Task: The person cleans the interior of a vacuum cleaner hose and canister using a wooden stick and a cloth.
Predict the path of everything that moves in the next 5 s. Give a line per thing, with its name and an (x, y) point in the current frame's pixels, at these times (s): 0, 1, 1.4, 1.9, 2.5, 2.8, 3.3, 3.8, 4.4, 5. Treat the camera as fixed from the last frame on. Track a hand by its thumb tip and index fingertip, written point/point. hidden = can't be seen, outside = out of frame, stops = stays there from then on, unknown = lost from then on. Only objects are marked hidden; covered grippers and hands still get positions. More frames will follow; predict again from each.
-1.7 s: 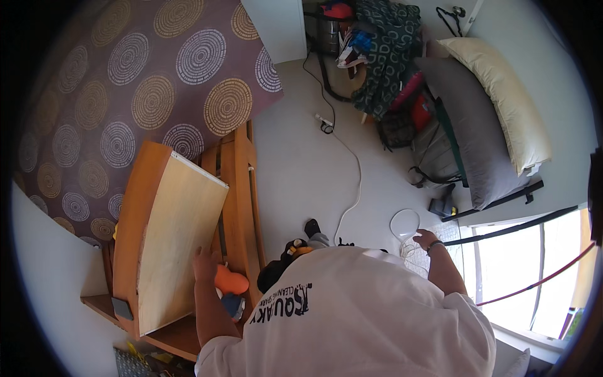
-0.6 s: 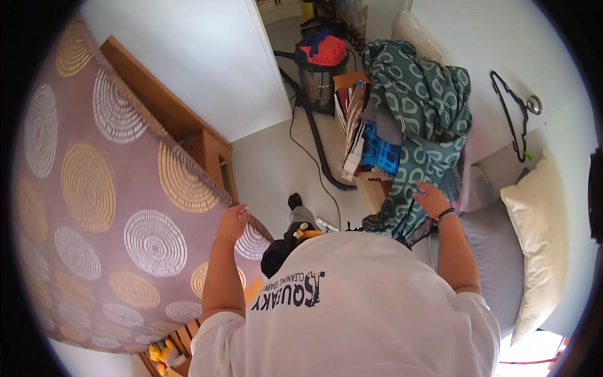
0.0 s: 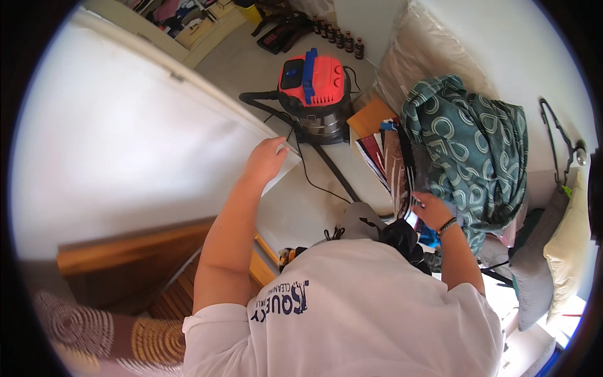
red and steel vacuum cleaner: (315, 94) (311, 99) (305, 99) (312, 93) (311, 101) (314, 95) (310, 57) (327, 71) (341, 118) (330, 121)
black vacuum hose with handle: (330, 165) (338, 187) (330, 191) (326, 196) (327, 221) (323, 219) (330, 205) (357, 244) (345, 297) (362, 287)
left hand: (286, 150)/(282, 141) (318, 65)/(317, 54) (316, 66)/(313, 51) (309, 68)/(307, 69) (301, 74)/(299, 74) (300, 53)/(297, 53) outside outside outside (296, 21)/(293, 31)
right hand: (411, 208)/(413, 195) (338, 190)/(341, 188) (335, 190)/(341, 185) (329, 207)/(334, 204) (326, 225)/(332, 217) (323, 227)/(332, 211) (325, 231)/(338, 207) (352, 279)/(364, 262) (347, 337)/(354, 334) (368, 323)/(369, 320)

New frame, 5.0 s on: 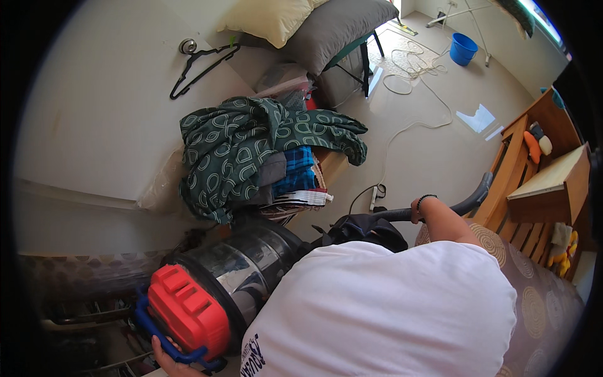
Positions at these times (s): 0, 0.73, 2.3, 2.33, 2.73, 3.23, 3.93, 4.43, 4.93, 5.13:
red and steel vacuum cleaner: (217, 297) (255, 308) (402, 154) (405, 148) (427, 74) (433, 36) (432, 44) (436, 40) (450, 45) (454, 47)
black vacuum hose with handle: (400, 215) (375, 154) (490, 115) (492, 113) (499, 99) (505, 97) (521, 41) (523, 47) (508, 26) (498, 19)
left hand: (154, 334)/(160, 332) (196, 355)/(189, 351) (401, 133)/(391, 135) (403, 125)/(394, 127) (415, 38)/(408, 41) (418, 6)/(415, 10) (426, 20)/(427, 26) (433, 19)/(433, 24) (450, 26)/(451, 34) (485, 26)/(475, 24)
right hand: (417, 224)/(418, 219) (400, 145)/(399, 140) (505, 113)/(500, 112) (505, 112)/(500, 110) (511, 97)/(506, 99) (525, 102)/(521, 103) (543, 41)/(539, 35) (541, 47)/(537, 42) (517, 27)/(512, 23) (505, 20)/(500, 17)

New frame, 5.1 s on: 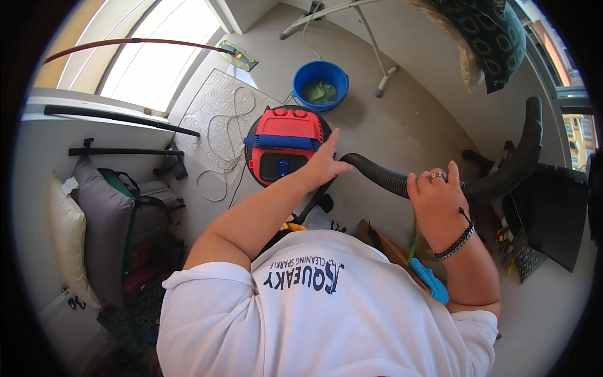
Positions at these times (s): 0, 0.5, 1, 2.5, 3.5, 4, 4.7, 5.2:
black vacuum hose with handle: (400, 186) (384, 104) (379, 88) (377, 322) (361, 333) (357, 355) (340, 333) (340, 297)
black vacuum wand with crevice tip: (127, 151) (127, 151) (112, 151) (396, 192) (394, 202) (380, 200) (396, 199) (380, 218)
left hand: (351, 167)/(338, 133) (358, 168)/(363, 132) (118, 140)/(118, 148) (374, 210)/(409, 204) (384, 246)/(398, 250) (373, 252)/(387, 259) (370, 259)/(389, 265) (279, 176)/(292, 167)
right hand: (424, 198)/(417, 174) (341, 138)/(385, 101) (385, 124)/(398, 87) (360, 344)/(375, 331) (345, 352)/(368, 342) (333, 367)/(367, 354) (311, 344)/(340, 334) (323, 310)/(338, 309)

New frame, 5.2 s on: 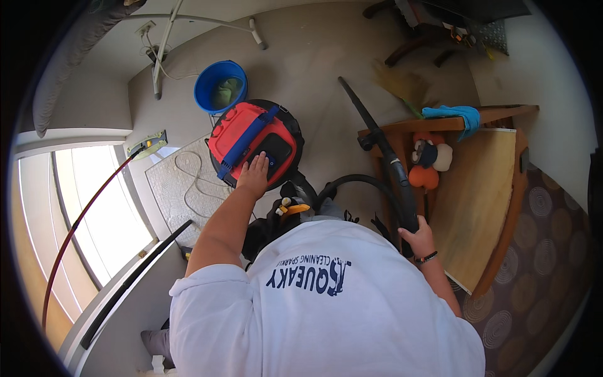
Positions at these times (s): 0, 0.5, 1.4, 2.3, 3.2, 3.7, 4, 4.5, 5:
red and steel vacuum cleaner: (254, 143) (254, 143) (243, 161) (257, 155) (256, 151) stops
black vacuum hose with handle: (403, 207) (388, 208) (367, 191) (372, 135) (350, 74) (363, 76) (361, 95) (368, 136) (363, 138)
black vacuum wand with crevice tip: (366, 118) (344, 119) (292, 110) (318, 61) (308, 11) (310, 20) (312, 35) (315, 62) (318, 65)
left hand: (263, 174)/(265, 158) (259, 165)/(259, 140) (234, 176)/(224, 166) (243, 170)/(227, 165) (239, 171)/(223, 171) (239, 169)/(224, 169) (239, 165)/(225, 164) (243, 162)/(229, 159) (243, 162)/(229, 159)
right hand: (402, 231)/(412, 217) (389, 239)/(399, 212) (374, 212)/(370, 184) (375, 153)/(374, 127) (338, 62)/(343, 45) (359, 78)/(357, 53) (365, 105)/(362, 76) (370, 153)/(373, 119) (366, 156)/(369, 125)

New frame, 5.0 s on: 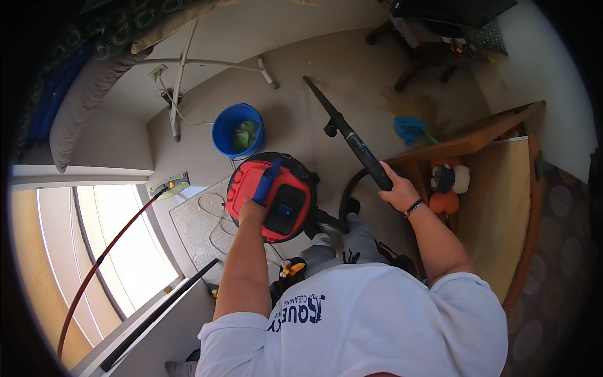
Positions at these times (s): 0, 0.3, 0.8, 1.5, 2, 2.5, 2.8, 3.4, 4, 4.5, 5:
red and steel vacuum cleaner: (271, 196) (272, 196) (273, 197) (274, 195) (275, 194) (275, 195) (276, 196) (277, 197) (307, 232) stops
black vacuum hose with handle: (379, 176) (384, 172) (394, 203) (374, 189) (407, 221) (406, 226) (422, 244) (419, 262) (475, 321) (448, 323) (371, 188)
black vacuum wand with crevice tip: (327, 106) (342, 101) (350, 121) (330, 115) (376, 138) (376, 144) (408, 169) (402, 179) (372, 166) (407, 187) (406, 141)
blue cloth: (410, 129) (410, 129) (410, 129) (410, 129) (410, 129) (410, 129) (410, 129) (402, 133) (264, 64) (238, 3) hidden
right hand: (383, 194)/(383, 162) (387, 190)/(392, 159) (395, 223)/(402, 190) (381, 206)/(377, 176) (408, 245)/(415, 214) (406, 250)/(413, 219) (418, 267)/(432, 239) (418, 291)/(428, 260) (469, 360)/(472, 328) (457, 347)/(465, 336) (410, 264)/(425, 246)

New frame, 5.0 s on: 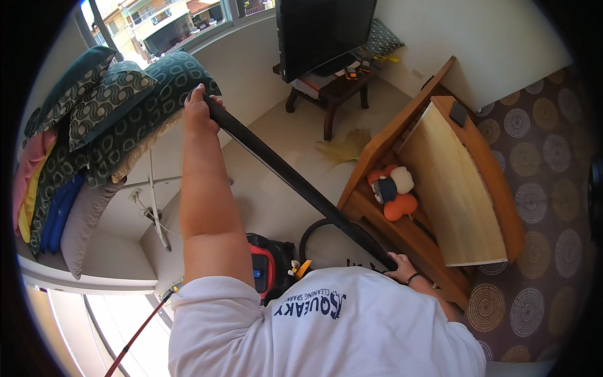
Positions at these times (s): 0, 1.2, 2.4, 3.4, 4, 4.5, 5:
black vacuum hose with handle: (316, 229) (363, 235) (341, 238) (360, 222) (389, 247) (378, 230) (382, 230)
black vacuum wand with crevice tip: (292, 179) (229, 193) (157, 315) (210, 297) (302, 233) (350, 235) (353, 232)
left hand: (202, 84)/(202, 89) (134, 158)/(155, 151) (127, 293)/(130, 288) (184, 261)/(192, 262) (296, 216)/(306, 216) (274, 276)/(262, 267) (299, 281)/(285, 274)
right hand: (383, 273)/(391, 252) (366, 243)/(364, 226) (379, 246)/(366, 230) (408, 243)/(400, 229) (398, 267)/(390, 258) (418, 233)/(415, 218) (425, 236)/(422, 221)

